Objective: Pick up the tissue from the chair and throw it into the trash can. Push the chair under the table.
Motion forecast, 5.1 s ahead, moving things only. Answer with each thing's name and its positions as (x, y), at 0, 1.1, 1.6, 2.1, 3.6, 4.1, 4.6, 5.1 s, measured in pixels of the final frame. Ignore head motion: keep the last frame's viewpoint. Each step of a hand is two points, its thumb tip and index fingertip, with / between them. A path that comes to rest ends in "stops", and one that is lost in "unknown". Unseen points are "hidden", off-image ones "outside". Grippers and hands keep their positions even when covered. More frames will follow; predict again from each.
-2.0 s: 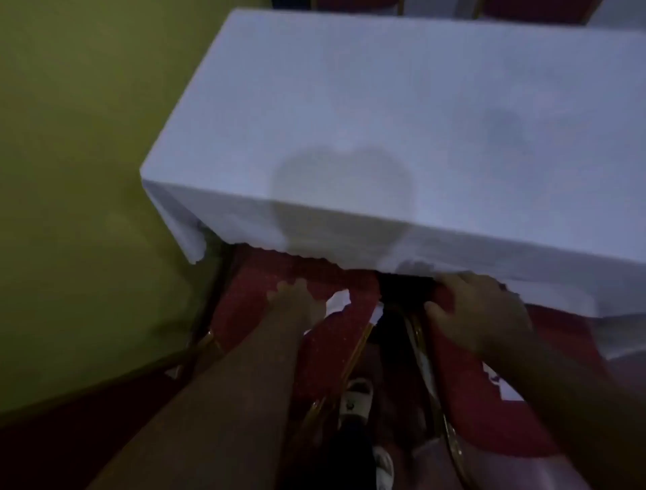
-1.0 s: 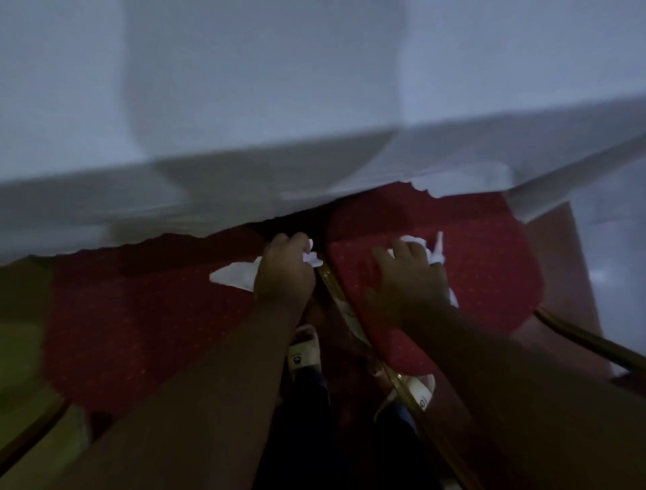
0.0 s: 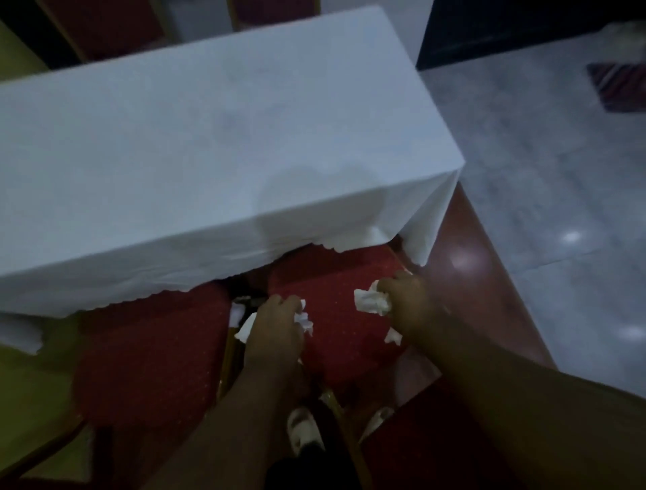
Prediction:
white tissue: (273, 323) (643, 282) (498, 156) (458, 121) hidden hidden hidden hidden
crumpled white tissue: (374, 302) (590, 263) (542, 217) (445, 162) hidden hidden hidden hidden
red chair with gold frame: (146, 369) (146, 369) (146, 369) (146, 369) (146, 369) (146, 369) (146, 369) (145, 402)
left hand: (296, 321)/(303, 310) (556, 280)/(553, 254) unknown
right hand: (389, 304)/(380, 295) outside/(614, 249) (582, 202)/(559, 202) (458, 152)/(448, 150) (556, 291)/(510, 260) (365, 460)/(334, 372) outside outside

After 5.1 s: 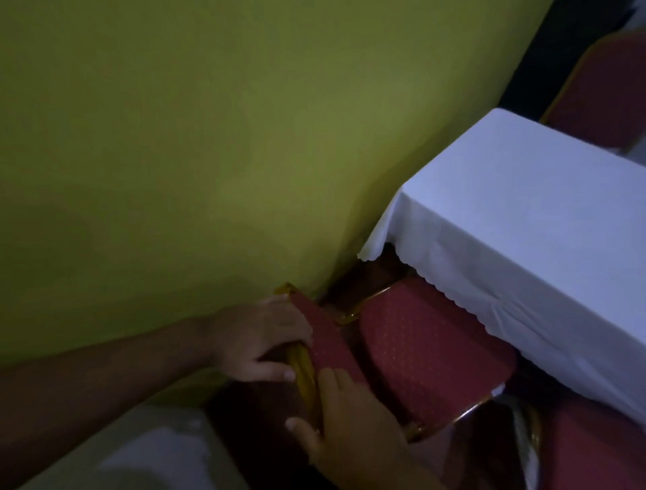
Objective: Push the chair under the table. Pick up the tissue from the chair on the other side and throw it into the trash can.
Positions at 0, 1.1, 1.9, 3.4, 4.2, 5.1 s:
red chair with gold frame: (384, 359) (439, 345) (408, 312) stops
red chair with gold frame: (596, 450) (596, 450) (596, 450) outside outside outside
left hand: (299, 370)/(310, 342) (456, 357)/(429, 335) outside outside outside unknown
right hand: (288, 424)/(311, 390) (462, 380)/(484, 380) outside outside outside unknown

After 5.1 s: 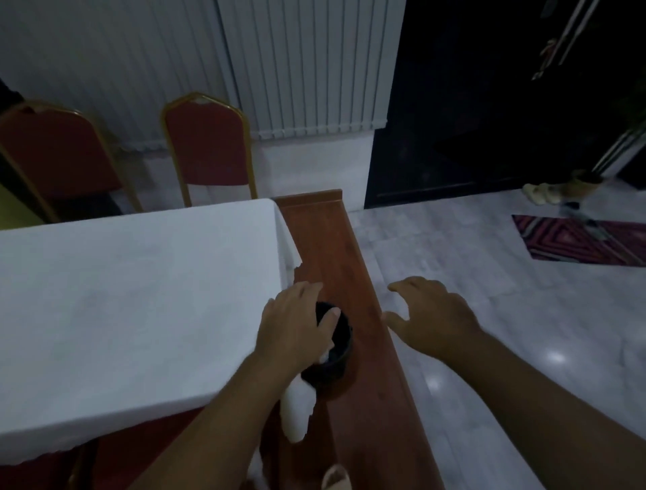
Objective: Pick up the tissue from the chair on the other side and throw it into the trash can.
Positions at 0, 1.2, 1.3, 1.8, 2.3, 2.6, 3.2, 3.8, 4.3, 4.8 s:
white tissue strip: hidden (101, 247) (101, 247) (101, 247) (101, 247) (102, 245) (139, 234) (214, 241) (240, 220) (306, 206)
white paper with dark print: hidden (211, 241) (211, 241) (211, 241) (211, 241) (211, 241) (211, 241) (222, 247) (239, 235) (301, 222)
left hand: (337, 306)/(321, 283) (258, 133)/(240, 135) (246, 129)/(228, 135) (186, 125)/(170, 130) (118, 217)/(99, 218) (120, 245)/(97, 245) (149, 232)/(147, 235) (229, 238)/(226, 238) (252, 215)/(248, 215) (311, 194)/(308, 197)
right hand: (382, 310)/(391, 282) (272, 125)/(262, 121) (259, 122)/(248, 118) (187, 118)/(172, 116) (125, 172)/(109, 169) (133, 200)/(117, 200) (157, 200)/(143, 203) (232, 233)/(201, 242) (247, 214)/(233, 222) (307, 186)/(299, 200)

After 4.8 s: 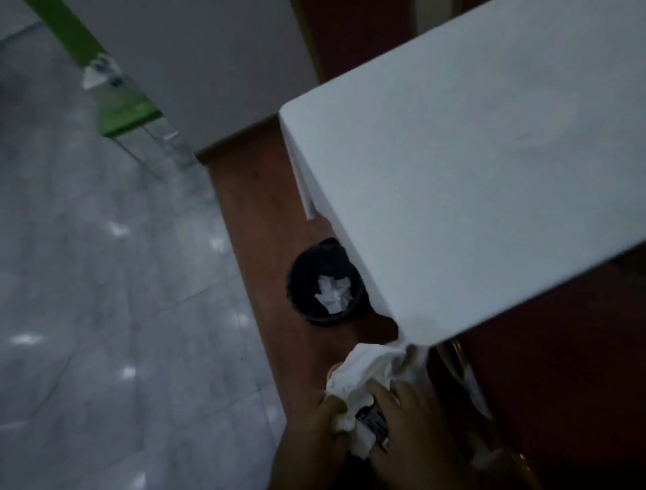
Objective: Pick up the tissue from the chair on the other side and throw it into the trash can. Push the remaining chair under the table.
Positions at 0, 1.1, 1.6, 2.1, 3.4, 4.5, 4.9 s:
white paper with dark print: (373, 399) (329, 287) (329, 287) (329, 287) hidden hidden hidden
left hand: (344, 438)/(348, 421) (296, 281)/(301, 276) (381, 419)/(346, 339) outside unknown
right hand: (354, 448)/(366, 400) (295, 293)/(298, 269) outside/(411, 374) outside unknown

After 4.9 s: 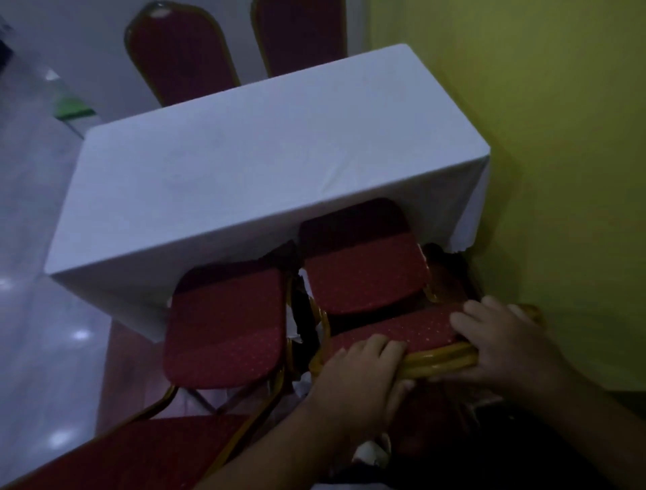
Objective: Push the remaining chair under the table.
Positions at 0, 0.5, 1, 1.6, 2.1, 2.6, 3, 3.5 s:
red chair with gold frame: (384, 293) (368, 268) (368, 262) (357, 263) stops
red chair with gold frame: (217, 359) (217, 359) (217, 359) (217, 359) (212, 374) (213, 347) (222, 317) (228, 296)
left hand: (413, 383)/(409, 346) (381, 311)/(370, 297) (382, 307)/(371, 291) (83, 434)/(102, 385) outside outside/(3, 478) (43, 428)/(50, 411) (79, 359)/(78, 356)
right hand: (432, 370)/(460, 335) (395, 308)/(431, 282) (397, 308)/(428, 281) (118, 424)/(149, 368) outside outside/(37, 468) (72, 428)/(116, 398) (117, 356)/(142, 337)

